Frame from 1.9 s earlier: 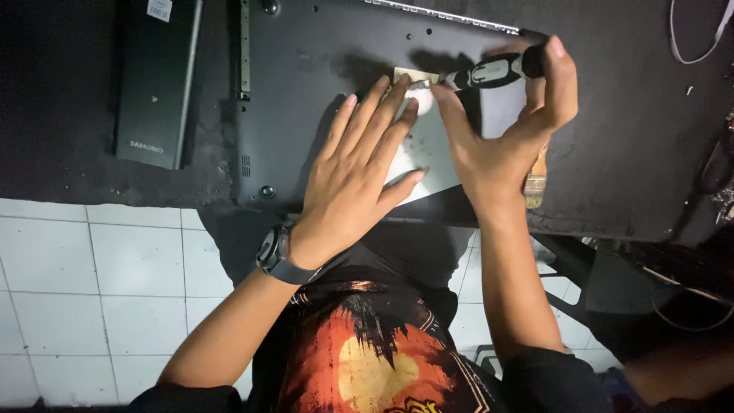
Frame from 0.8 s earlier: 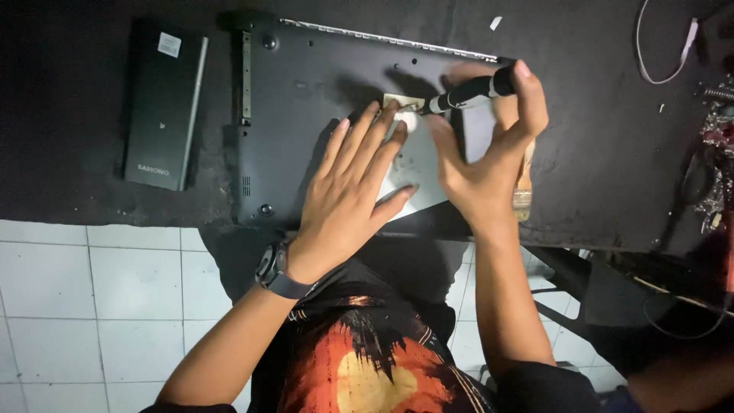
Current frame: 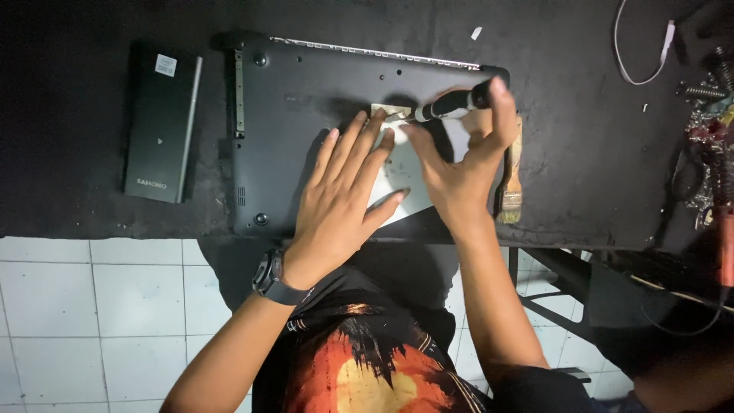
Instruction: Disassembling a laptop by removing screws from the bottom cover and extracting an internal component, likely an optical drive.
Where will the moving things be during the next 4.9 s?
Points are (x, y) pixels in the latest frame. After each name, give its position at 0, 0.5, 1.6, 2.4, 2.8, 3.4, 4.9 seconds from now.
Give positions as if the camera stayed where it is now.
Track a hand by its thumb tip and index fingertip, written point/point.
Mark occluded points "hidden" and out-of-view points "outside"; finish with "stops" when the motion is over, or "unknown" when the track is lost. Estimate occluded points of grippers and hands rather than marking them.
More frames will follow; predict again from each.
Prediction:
black and white screwdriver: (450, 104) (486, 111) (504, 112) (508, 108) (544, 148) (508, 212) (473, 223)
slim optical drive: (399, 178) (399, 178) (399, 178) (399, 178) (412, 158) (415, 150) (415, 150)
silver metal drive cover: (399, 178) (399, 178) (399, 178) (399, 178) (412, 158) (415, 150) (415, 150)
tiny screw: hidden hidden outside (386, 7) stops
left hand: (405, 190)/(394, 137) (406, 190)/(396, 132) outside (382, 124)/(394, 91) (400, 167)/(369, 141) (410, 196)/(412, 127) (406, 196)/(410, 130)
right hand: (409, 122)/(494, 88) (439, 111)/(549, 99) (470, 125)/(550, 86) (472, 121)/(551, 84) (489, 135)/(617, 156) (477, 207)/(553, 215) (444, 223)/(503, 229)

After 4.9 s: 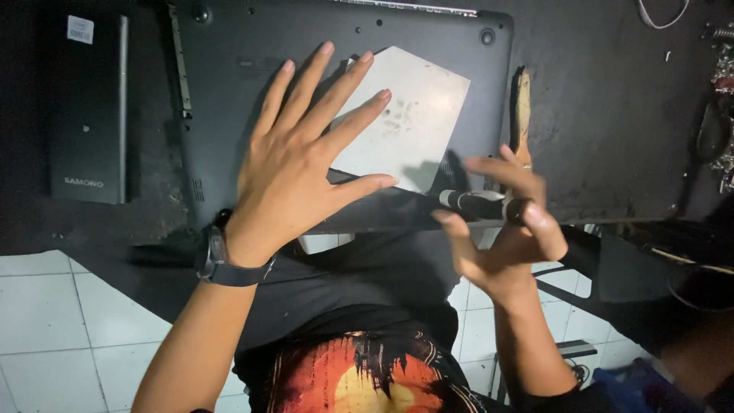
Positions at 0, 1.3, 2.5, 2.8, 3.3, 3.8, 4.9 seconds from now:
black and white screwdriver: (479, 205) (477, 205) (559, 180) (584, 190) (548, 220) (435, 260) (440, 253)
slim optical drive: (401, 118) (401, 118) (401, 118) (401, 118) (401, 118) (401, 118) (422, 120)
silver metal drive cover: (401, 118) (401, 118) (401, 118) (401, 118) (401, 118) (401, 118) (428, 123)
left hand: (395, 177)/(394, 93) (392, 176)/(393, 94) (397, 192)/(396, 96) (453, 224)/(445, 189) (400, 8)/outside outside (399, 146)/(374, 83)
right hand: (443, 207)/(522, 211) (444, 211)/(517, 212) (509, 180)/(651, 181) (530, 193)/(672, 191) (494, 228)/(609, 213) (414, 280)/(457, 247) (419, 273)/(464, 240)

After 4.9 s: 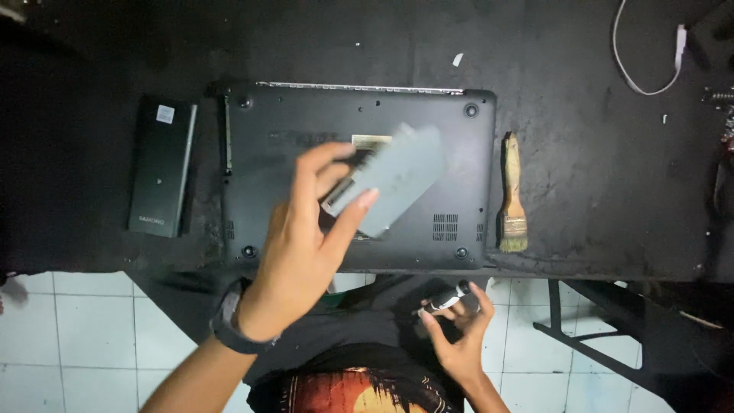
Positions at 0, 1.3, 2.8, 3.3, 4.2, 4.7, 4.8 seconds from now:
black and white screwdriver: (445, 298) (599, 271) (558, 262) (559, 252) (564, 235) (582, 42) (499, 19)
slim optical drive: (388, 181) (430, 224) (431, 215) (426, 215) (430, 213) stops
small metal bracket: hidden (441, 252) (438, 227) (440, 222) (443, 217) (436, 220) (439, 221)
left hand: (369, 200)/(350, 155) (428, 246)/(448, 231) (424, 237)/(439, 208) (424, 234)/(436, 204) (424, 230)/(433, 195) (431, 236)/(437, 205) (428, 235)/(436, 205)
right hand: (424, 317)/(468, 287) (525, 259)/(541, 244) (476, 250)/(507, 231) (493, 234)/(502, 217) (532, 209)/(668, 256) (536, 32)/outside (475, 8)/outside

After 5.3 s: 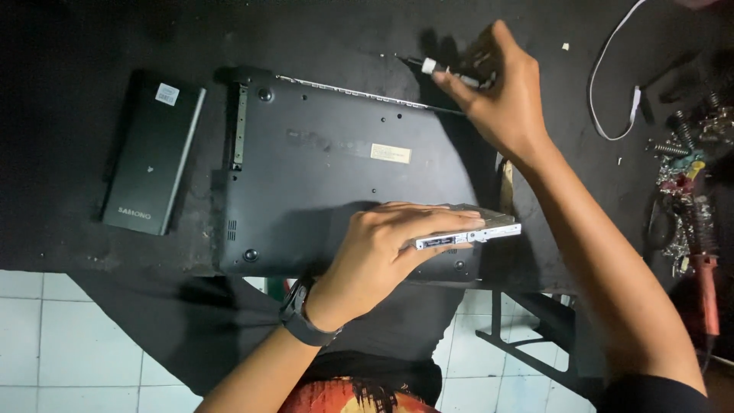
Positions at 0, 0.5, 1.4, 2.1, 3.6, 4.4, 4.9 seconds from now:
black and white screwdriver: (453, 76) hidden hidden (607, 221) (569, 262) (592, 257) (644, 228)
slim optical drive: (468, 228) (466, 234) (471, 231) (457, 232) (454, 234) (455, 231) (460, 226)
small metal bracket: (475, 236) (476, 242) (475, 238) (468, 241) (474, 239) (469, 234) (504, 226)
right hand: (434, 72)/(477, 67) (456, 94)/(392, 50) outside/(724, 235) (560, 230)/(724, 209) (505, 273)/(537, 227) (515, 248)/(690, 267) (573, 227)/(682, 225)

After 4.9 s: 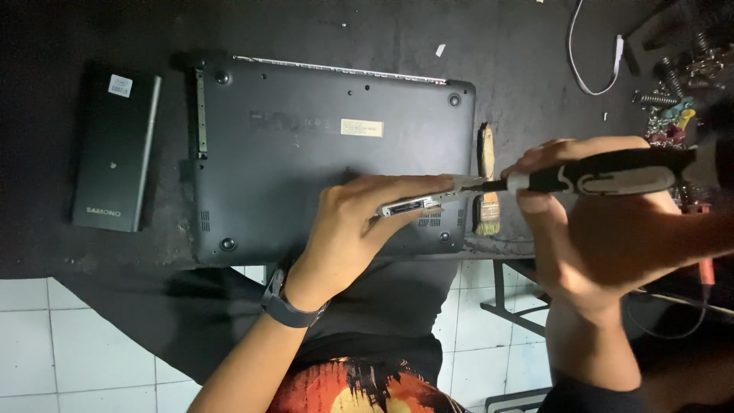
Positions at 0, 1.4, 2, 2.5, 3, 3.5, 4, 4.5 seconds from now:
black and white screwdriver: (602, 176) (450, 4) (448, 28) (446, 47) (549, 150) (528, 152) (522, 164) (522, 164)
slim optical drive: (427, 195) (436, 199) (436, 204) (436, 202) (416, 163) (407, 202) (409, 243) (402, 256)
silver metal drive cover: hidden hidden hidden hidden (416, 163) (407, 202) (409, 243) (402, 256)
small metal bracket: (464, 189) (377, 29) stops
left hand: (428, 213)/(440, 181) (422, 220)/(441, 188) (420, 223)/(440, 192) (422, 223)/(441, 191) (397, 183)/(382, 175) (392, 212)/(371, 176) (372, 248)/(377, 220) (357, 268)/(377, 236)
right hand: (537, 184)/(634, 166) (424, 11)/outside (449, 37)/(381, 27) (457, 60)/outside (535, 146)/(539, 119) (513, 153)/(528, 128) (510, 246)/(488, 198) (430, 253)/(420, 232)

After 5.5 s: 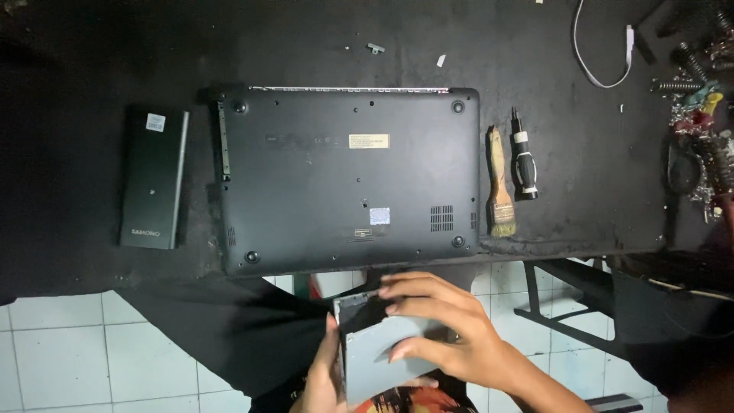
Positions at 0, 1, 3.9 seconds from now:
slim optical drive: (369, 338) (365, 285) (380, 166)
silver metal drive cover: (390, 353) (547, 139) (480, 80)
left hand: (332, 317)/(386, 317) (326, 337)/(333, 293) (562, 362)/(561, 366)
right hand: (389, 355)/(386, 312) (590, 118)/(565, 91) (433, 307)/(421, 304)

